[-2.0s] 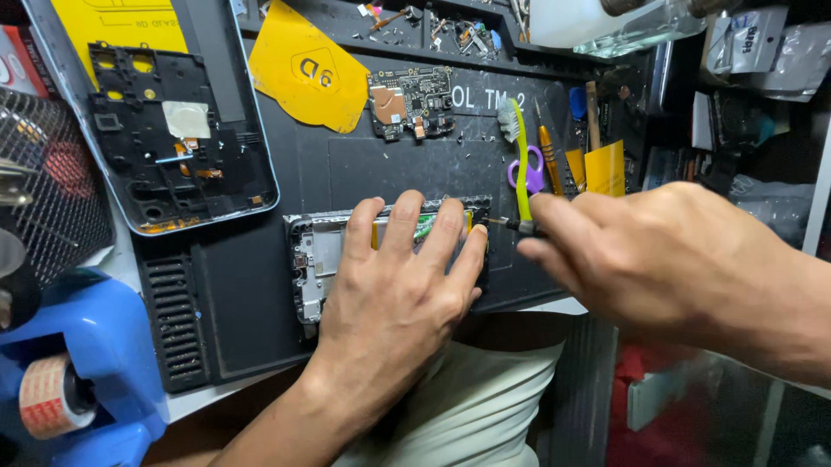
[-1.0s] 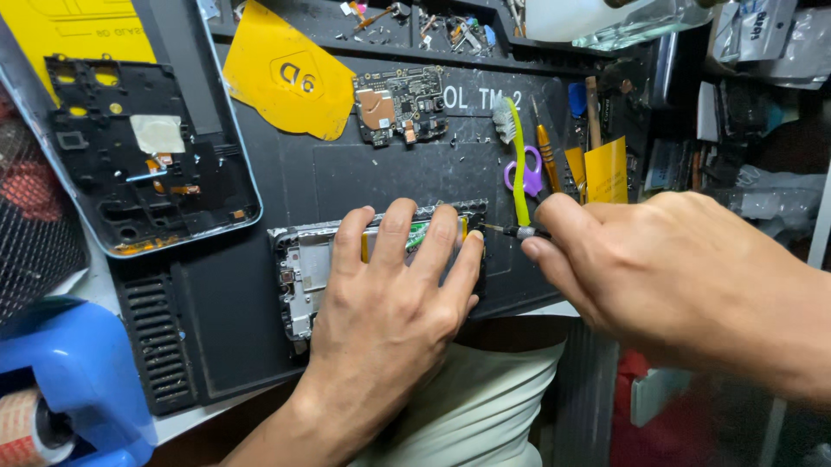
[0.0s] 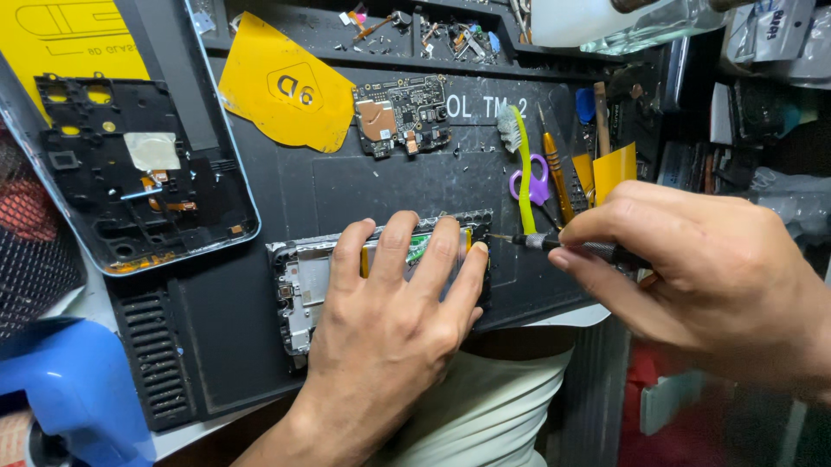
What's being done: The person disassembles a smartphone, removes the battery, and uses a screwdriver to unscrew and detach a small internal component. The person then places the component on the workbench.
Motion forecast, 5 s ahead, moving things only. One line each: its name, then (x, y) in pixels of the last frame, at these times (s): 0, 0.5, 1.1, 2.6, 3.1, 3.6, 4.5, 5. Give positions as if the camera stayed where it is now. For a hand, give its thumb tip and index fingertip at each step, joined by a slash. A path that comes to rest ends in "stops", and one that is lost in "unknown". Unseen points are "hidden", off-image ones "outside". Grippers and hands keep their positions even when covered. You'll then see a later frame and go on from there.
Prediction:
black and silver precision screwdriver: (571, 246) (574, 247) (575, 251) (586, 247) (589, 238) (610, 238) (654, 301) (572, 266)
left hand: (469, 298)/(474, 249) (470, 302)/(477, 249) (467, 304)/(474, 249) (478, 285)/(478, 239) (491, 267)/(485, 239) (490, 300)/(500, 247) (479, 321)/(509, 249) (489, 334)/(510, 257)
right hand: (556, 262)/(573, 248) (562, 260)/(571, 251) (561, 265)/(568, 242) (571, 271)/(622, 219) (591, 256)/(662, 226) (602, 254)/(647, 208) (652, 295)/(669, 257) (592, 244)/(576, 248)

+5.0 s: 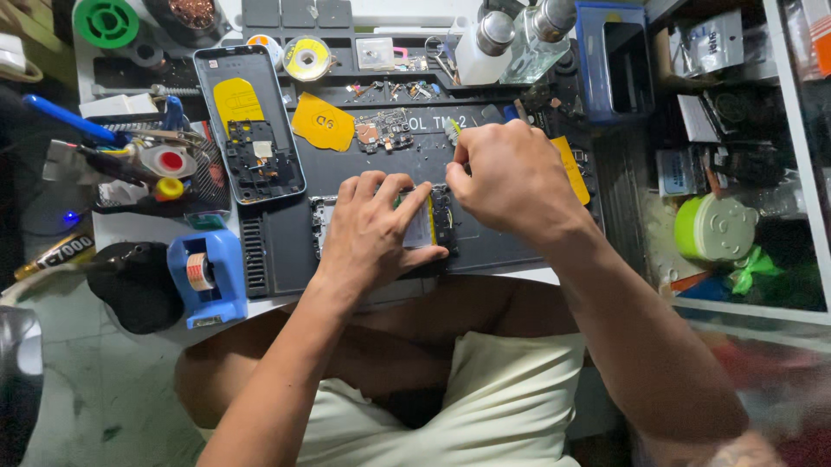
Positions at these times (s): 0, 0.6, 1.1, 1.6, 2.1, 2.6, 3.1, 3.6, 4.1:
black and silver precision screwdriver: (457, 182) (452, 179) (449, 187) (452, 185) (448, 182) (448, 183) (518, 196) (488, 204) (485, 201)
left hand: (436, 251)/(428, 186) (436, 250)/(425, 188) (437, 250)/(426, 187) (437, 252)/(426, 187) (437, 250)/(426, 188) (434, 252)/(425, 187) (431, 259)/(426, 182) (423, 250)/(402, 185) (418, 253)/(405, 183)
right hand: (458, 163)/(460, 173) (452, 160)/(457, 174) (458, 181)/(464, 183) (453, 174)/(465, 176) (454, 175)/(450, 156) (452, 169)/(447, 153) (518, 200)/(521, 194) (486, 210)/(489, 215) (485, 209)/(491, 211)

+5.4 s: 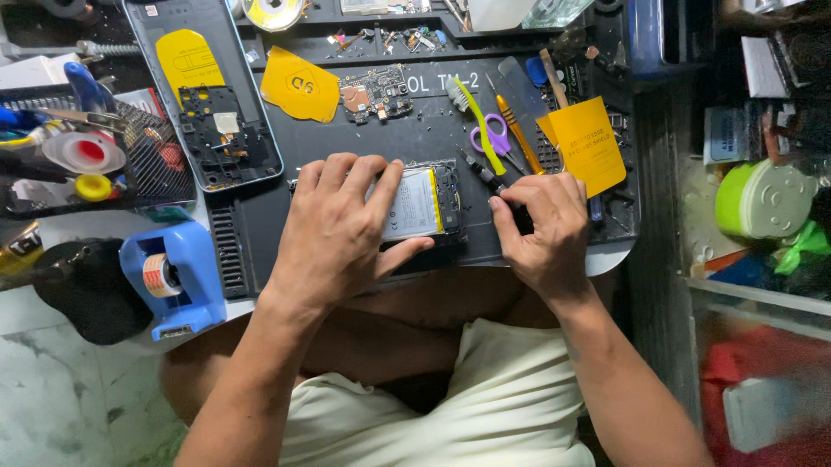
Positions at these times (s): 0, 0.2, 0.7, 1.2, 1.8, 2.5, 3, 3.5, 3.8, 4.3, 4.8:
black and silver precision screwdriver: (495, 184) (495, 184) (481, 209) stops
curved metal tweezers: hidden hidden hidden hidden hidden (569, 162) (577, 162) (496, 179) (471, 172) (465, 168) (448, 180)
left hand: (429, 245)/(396, 165) (428, 245)/(398, 164) (428, 245)/(396, 167) (415, 246)/(392, 169) (414, 241)/(390, 165) (413, 249)/(389, 165) (412, 248)/(392, 166) (431, 242)/(399, 166) stops
right hand: (495, 197)/(503, 197) (496, 198)/(504, 198) (506, 211)/(515, 212) (586, 149)/(587, 146) (593, 153)/(613, 127) (554, 179)/(571, 177) (585, 174)/(584, 176) (485, 177)/(482, 178) (468, 173)/(463, 172) (467, 170)/(463, 175) (448, 181)/(436, 182)

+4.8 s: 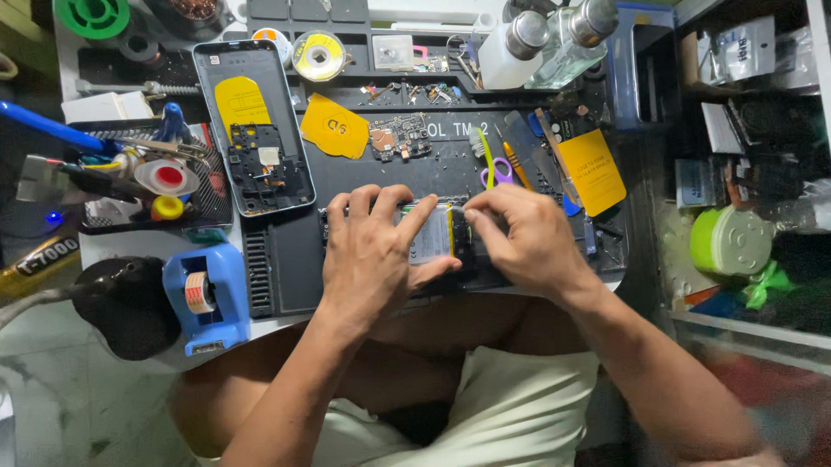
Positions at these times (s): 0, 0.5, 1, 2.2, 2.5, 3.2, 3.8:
curved metal tweezers: (473, 213) (477, 192) (466, 192) (467, 191) (465, 193) (464, 191) (477, 194)
right hand: (473, 213)/(461, 214) (475, 193)/(469, 188) (461, 195)/(466, 191) (461, 202)/(466, 199) (460, 198)/(462, 196) (460, 197)/(469, 197) (471, 201)/(471, 202)

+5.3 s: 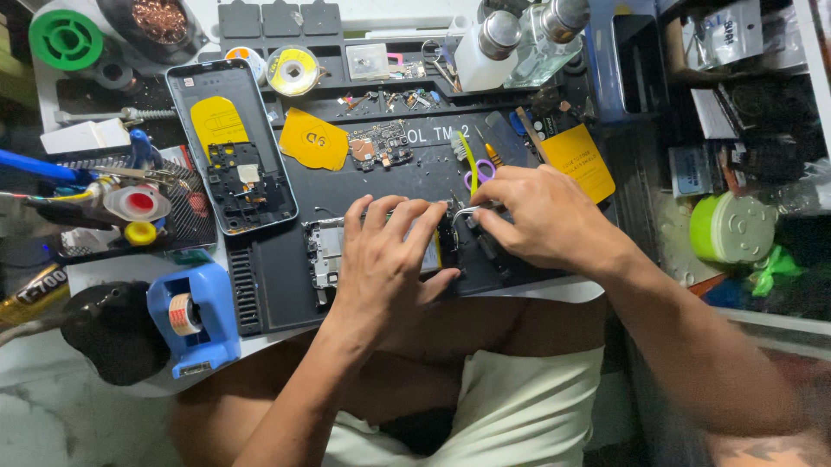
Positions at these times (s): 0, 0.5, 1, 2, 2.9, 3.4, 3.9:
curved metal tweezers: (480, 210) (516, 216) (510, 225) (480, 191) (516, 196) (469, 180) (448, 184)
small black plastic phone component: (449, 241) (450, 241) (450, 237) (417, 213) (430, 180) (424, 183) (414, 180)
left hand: (446, 273)/(445, 205) (450, 229)/(457, 217) (446, 217)/(454, 205) (411, 209)/(411, 175) (423, 166)/(429, 179) (413, 173)/(423, 181) (402, 171)/(414, 180)
right hand: (476, 212)/(474, 207) (507, 216)/(497, 210) (505, 226)/(494, 218) (480, 198)/(469, 190) (503, 197)/(497, 186) (463, 182)/(448, 171) (435, 177)/(417, 176)

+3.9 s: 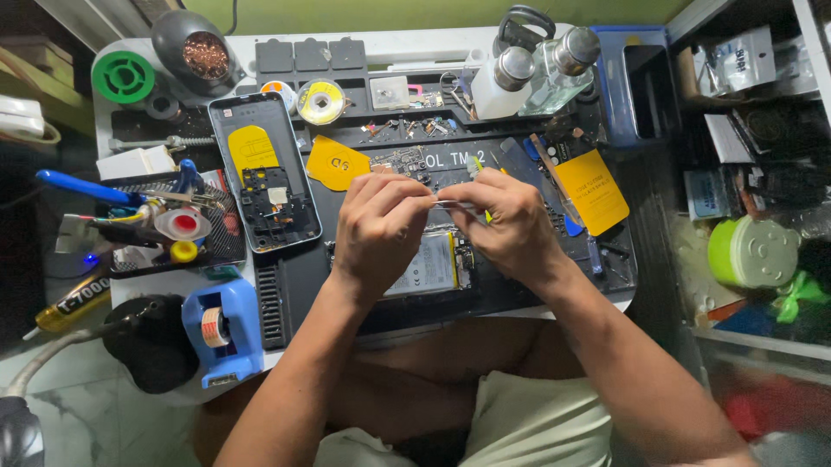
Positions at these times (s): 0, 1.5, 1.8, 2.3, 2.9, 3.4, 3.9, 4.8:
black and silver precision screwdriver: (501, 261) (501, 261) (497, 256) (480, 259) (454, 256) stops
curved metal tweezers: (465, 208) (518, 208) (518, 208) hidden hidden hidden hidden hidden
small black plastic phone component: (432, 202) (413, 220) (406, 231) (415, 238) (416, 221) (412, 219) stops
left hand: (422, 195)/(433, 203) (411, 199)/(414, 191) (403, 216)/(407, 188) (418, 228)/(422, 205) (417, 228)/(424, 212) (409, 226)/(421, 208) stops
right hand: (453, 201)/(436, 200) (498, 251)/(511, 247) (494, 262)/(504, 254) (475, 256)/(468, 239) (456, 251)/(444, 237) (458, 245)/(453, 246) (461, 242)/(448, 238) (462, 240)/(453, 249)

